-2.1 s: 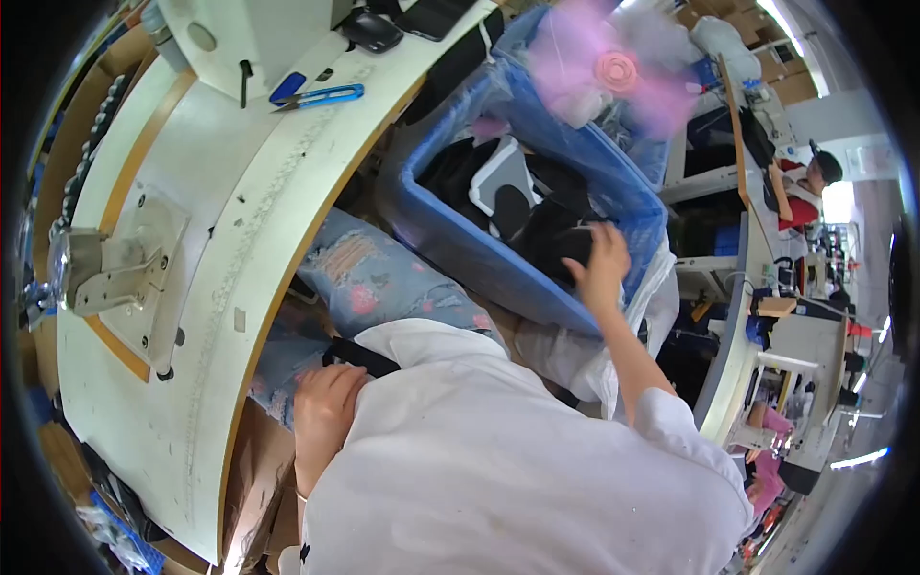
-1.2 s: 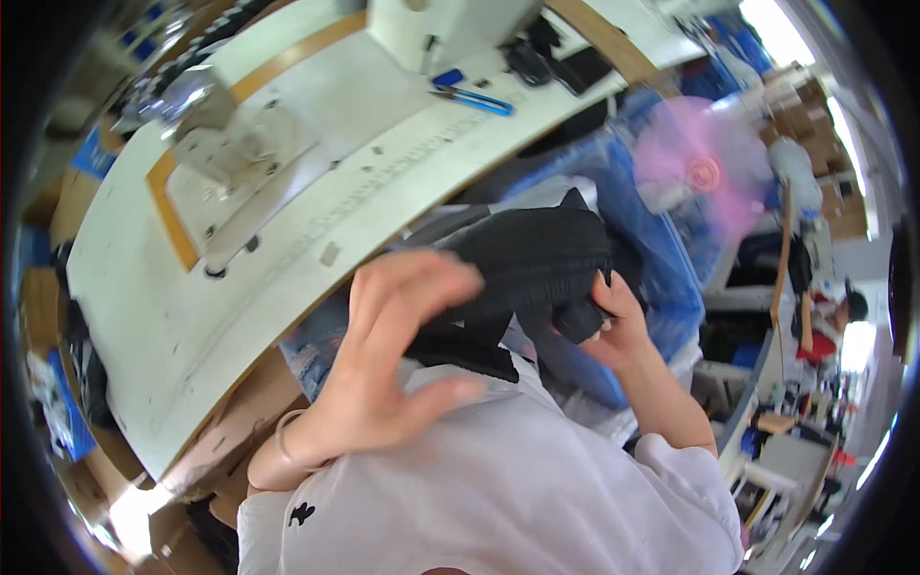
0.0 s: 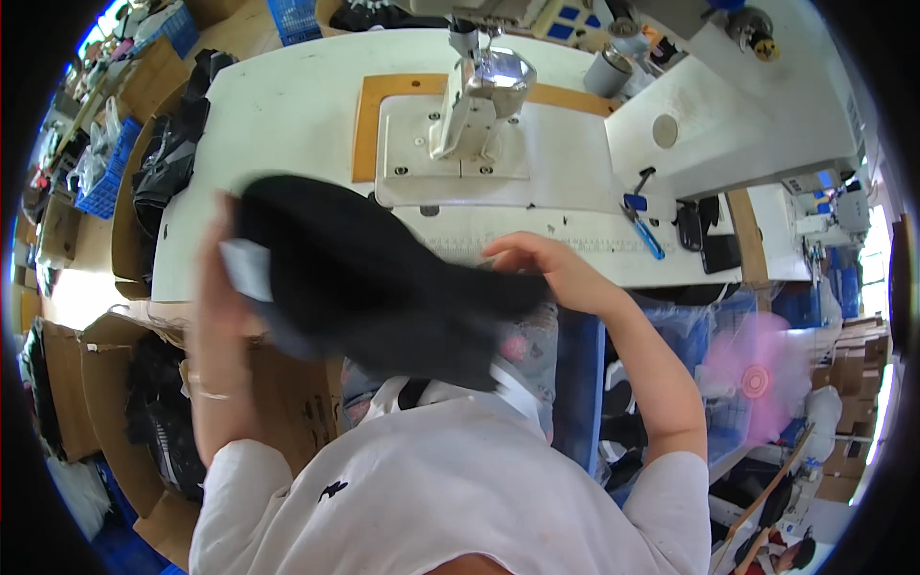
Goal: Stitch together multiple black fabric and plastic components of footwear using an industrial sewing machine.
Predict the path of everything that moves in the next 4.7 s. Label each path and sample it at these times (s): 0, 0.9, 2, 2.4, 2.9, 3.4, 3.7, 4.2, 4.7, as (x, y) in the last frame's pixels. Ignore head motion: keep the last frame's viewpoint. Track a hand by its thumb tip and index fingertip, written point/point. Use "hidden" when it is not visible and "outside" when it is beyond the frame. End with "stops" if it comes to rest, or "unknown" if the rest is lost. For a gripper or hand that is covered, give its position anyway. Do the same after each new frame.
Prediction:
black padded fabric shoe lining: (367, 287) (386, 72) (485, 89) (483, 84) (447, 63) (452, 67) (444, 62) (442, 65) (445, 78)
black and grey molded shoe upper: (172, 151) (172, 151) (172, 151) (172, 151) (172, 151) (168, 152) (90, 167) (237, 190) (261, 212)
left hand: (216, 207)/(244, 189) (372, 15)/(384, 25) (427, 97)/(442, 75) (442, 89)/(452, 73) (182, 195)/(180, 158) (166, 183)/(170, 177) unknown
right hand: (507, 274)/(488, 251) (523, 86)/(522, 67) (513, 127)/(497, 106) (516, 124)/(504, 100) (526, 137)/(516, 106) (534, 136)/(520, 102) (528, 131)/(511, 98) (526, 129)/(514, 98) (515, 134)/(505, 104)

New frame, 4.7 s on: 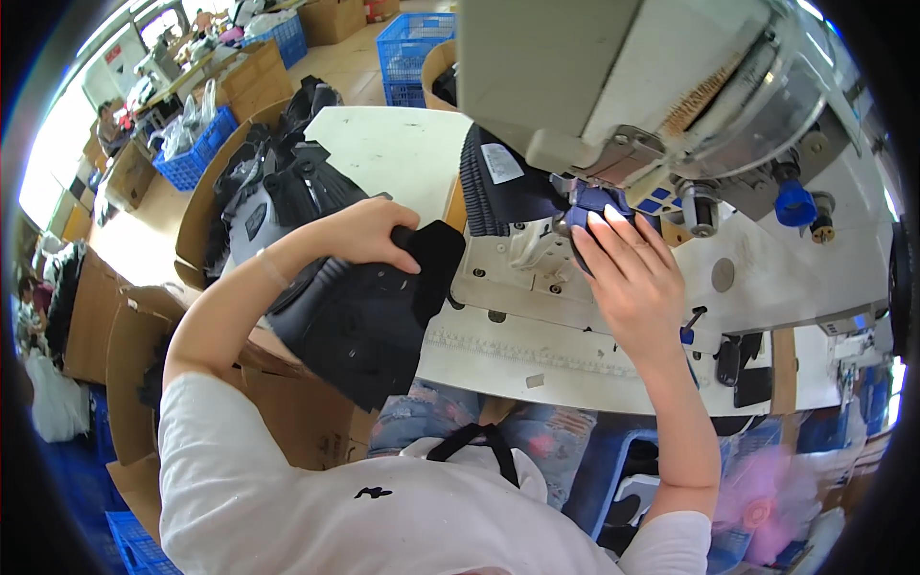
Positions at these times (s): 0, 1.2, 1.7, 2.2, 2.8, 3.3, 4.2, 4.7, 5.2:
black padded fabric shoe lining: (535, 194) (596, 207) (599, 206) (601, 208) (601, 205) (594, 201) (607, 214) (610, 221) (608, 222)
black and grey molded shoe upper: (345, 280) (469, 254) (469, 246) (467, 238) (464, 238) (448, 204) (454, 198) (457, 192) (455, 173)
left hand: (412, 268)/(399, 236) (496, 138)/(494, 112) (507, 122)/(509, 99) (500, 108)/(507, 90) (502, 108)/(512, 97) (503, 315)/(534, 249) (522, 307)/(535, 268) (519, 292)/(535, 259) (516, 273)/(535, 239)
right hand: (588, 261)/(584, 232) (583, 260)/(581, 240) (587, 258)/(584, 235) (585, 260)/(583, 237) (582, 257)/(583, 238) (594, 267)/(589, 246) (572, 291)/(586, 281) (571, 286)/(581, 271) (573, 292)/(573, 278)

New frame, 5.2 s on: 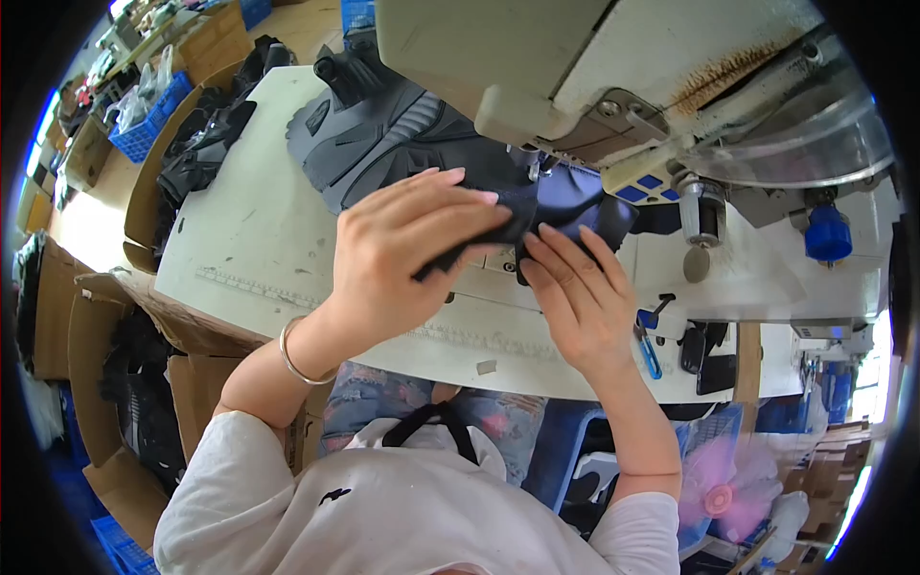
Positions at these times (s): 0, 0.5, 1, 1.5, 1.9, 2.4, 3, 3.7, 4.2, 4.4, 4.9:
black and grey molded shoe upper: (395, 144) (402, 157) (395, 149) (405, 162) (395, 153) (393, 148) (395, 137) (391, 139) (394, 134) (384, 134) (386, 126)
left hand: (469, 257)/(492, 220) (459, 268)/(496, 235) (471, 262)/(502, 229) (494, 264)/(512, 246) (496, 260)/(508, 250) (497, 252)/(497, 249) (499, 229)/(499, 225) (499, 237)/(506, 222) (506, 228)/(508, 220) (508, 215)/(510, 209) (510, 203)/(517, 194)
right hand: (534, 278)/(535, 262) (538, 292)/(540, 273) (536, 279)/(536, 265) (539, 285)/(538, 273) (536, 285)/(535, 274) (544, 280)/(543, 264) (543, 263)/(538, 243) (546, 260)/(540, 245) (548, 254)/(545, 237) (551, 242)/(547, 225) (557, 225)/(554, 210)

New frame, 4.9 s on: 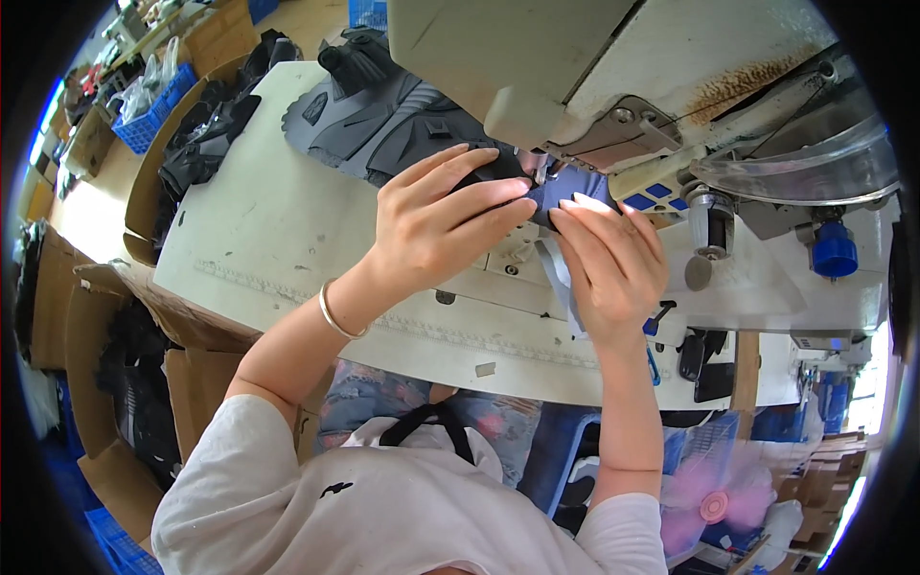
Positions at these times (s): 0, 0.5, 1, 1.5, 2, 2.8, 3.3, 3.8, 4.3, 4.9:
black padded fabric shoe lining: (575, 194) (554, 185) (545, 179) (346, 17) (53, 378) hidden hidden hidden hidden hidden
black and grey molded shoe upper: (391, 126) (382, 120) (368, 109) (245, 30) (43, 328) hidden hidden hidden hidden hidden
black padded fabric shoe lining: hidden hidden hidden hidden hidden (590, 482) (569, 490) (573, 517) (543, 429) (303, 233)
left hand: (514, 208)/(522, 199) (510, 194)/(510, 185) (486, 182)/(498, 152) outside unknown
right hand: (560, 231)/(558, 216) (556, 210)/(559, 196) (557, 209)/(559, 195) (639, 259)/(625, 241) (625, 272)/(614, 258) (561, 520)/(576, 515) (552, 507)/(546, 512) (554, 537)/(550, 537) (523, 488)/(566, 444) (557, 311)/(556, 282)

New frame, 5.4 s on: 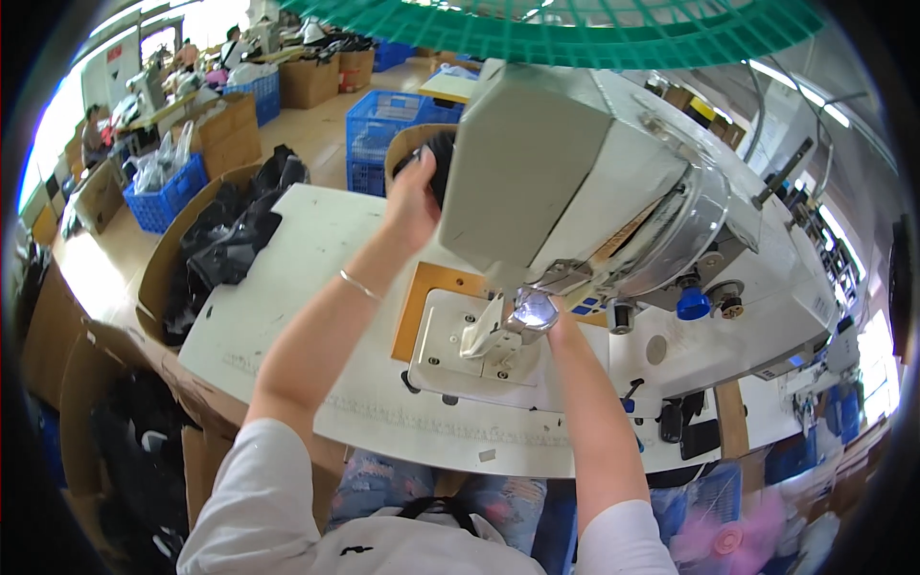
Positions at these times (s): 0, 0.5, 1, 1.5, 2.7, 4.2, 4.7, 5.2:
black padded fabric shoe lining: (436, 161) (470, 220) (515, 301) (516, 303) (508, 280) (500, 295) (539, 300) (558, 317)
black and grey molded shoe upper: (230, 241) (230, 241) (230, 241) (230, 241) (230, 241) (342, 361) (419, 362) (422, 343)
left hand: (428, 151)/(447, 154) (478, 269)/(477, 237) (482, 293)/(496, 280) (494, 300)/(497, 288) (236, 266)/(244, 233) (404, 308)/(383, 290) (471, 241)/(466, 227) (471, 236)/(467, 220)
right hand: (545, 288)/(544, 278) (566, 282)/(566, 277) (559, 328)/(563, 313) (528, 343)/(536, 320) (543, 352)/(544, 322) (525, 346)/(532, 322) (531, 349)/(528, 324) (530, 341)/(531, 330)

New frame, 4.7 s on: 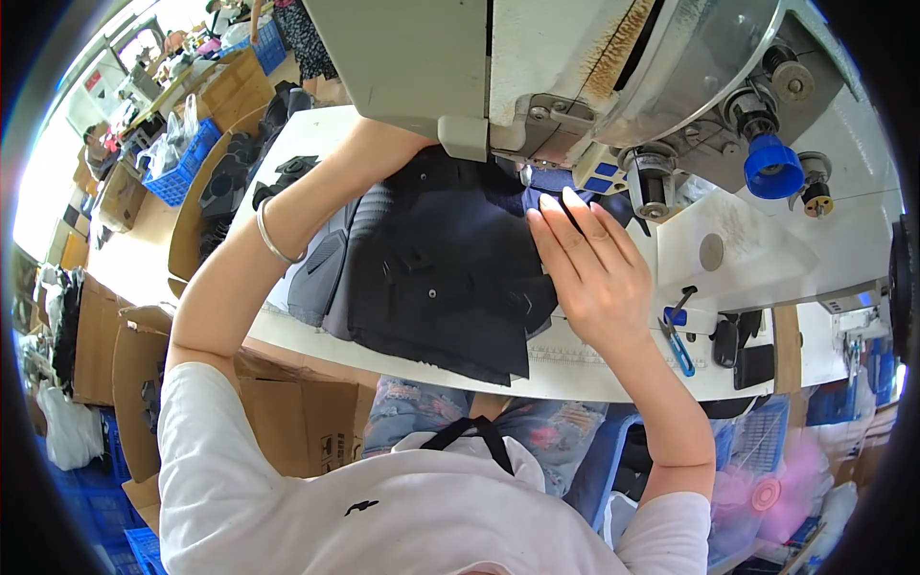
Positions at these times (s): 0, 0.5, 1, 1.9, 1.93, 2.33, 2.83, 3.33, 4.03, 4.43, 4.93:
black padded fabric shoe lining: (561, 187) (586, 205) (562, 186) (567, 186) (565, 186) (571, 192) (581, 198) (576, 191) (576, 200) (571, 198) (545, 189)
black and grey molded shoe upper: (424, 273) (428, 251) (430, 254) (426, 247) (423, 247) (390, 191) (407, 214) (402, 200) (405, 191) (413, 188) (398, 196)
left hand: (462, 125)/(456, 112) (464, 121)/(459, 105) (452, 118)/(451, 105) (453, 141)/(446, 127) (452, 145)/(444, 128) (458, 234)/(474, 205) (494, 306)/(515, 264) (484, 288)/(504, 260) (483, 304)/(479, 264) (436, 219)/(437, 222) (462, 242)/(449, 207)
right hand: (550, 247)/(542, 216) (549, 236)/(547, 223) (555, 242)/(553, 227) (554, 249)/(548, 227) (556, 251)/(550, 230) (563, 255)/(561, 244) (562, 253)/(561, 240) (556, 250)/(556, 236) (547, 270)/(540, 255) (547, 273)/(542, 263) (528, 223)/(539, 224)

